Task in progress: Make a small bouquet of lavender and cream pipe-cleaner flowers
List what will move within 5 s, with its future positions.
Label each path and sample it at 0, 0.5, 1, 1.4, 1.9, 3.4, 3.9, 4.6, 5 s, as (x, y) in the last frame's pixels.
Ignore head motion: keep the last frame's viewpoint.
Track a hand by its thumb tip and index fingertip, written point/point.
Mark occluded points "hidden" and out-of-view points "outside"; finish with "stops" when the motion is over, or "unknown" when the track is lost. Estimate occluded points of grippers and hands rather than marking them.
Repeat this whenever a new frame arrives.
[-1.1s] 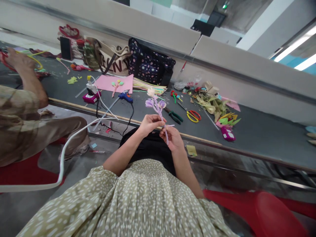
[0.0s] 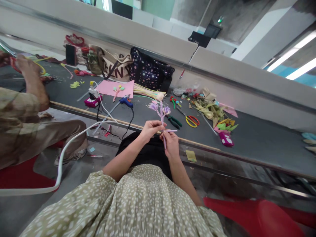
left hand: (165, 127)/(165, 127) (165, 122)/(164, 123) (164, 119)/(162, 119) (164, 117)/(162, 117) (163, 117)/(162, 115) (167, 127)/(165, 126) (167, 128)/(166, 128) (168, 128)/(167, 126) (166, 126)/(165, 124)
right hand: (164, 130)/(163, 133) (164, 132)/(162, 133) (162, 134)/(160, 134) (160, 136)/(158, 136) (163, 135)/(161, 135) (167, 130)/(166, 131) (165, 131)/(165, 135) (167, 131)/(166, 132) (165, 132)/(164, 133)

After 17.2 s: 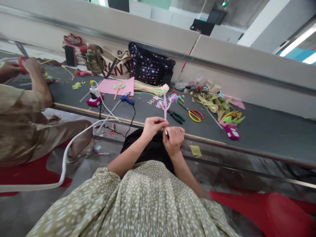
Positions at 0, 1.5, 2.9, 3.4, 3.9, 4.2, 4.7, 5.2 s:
lavender and cream pipe-cleaner bouquet: (165, 108) (162, 108) (163, 105) (159, 108) (161, 108) (162, 108) (160, 107) (156, 109)

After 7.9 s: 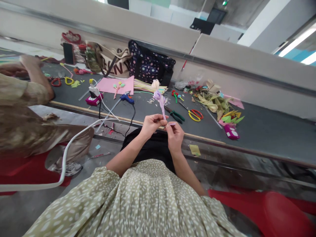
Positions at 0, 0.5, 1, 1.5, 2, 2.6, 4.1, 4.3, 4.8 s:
lavender and cream pipe-cleaner bouquet: (161, 105) (159, 107) (159, 106) (160, 107) (156, 107) stops

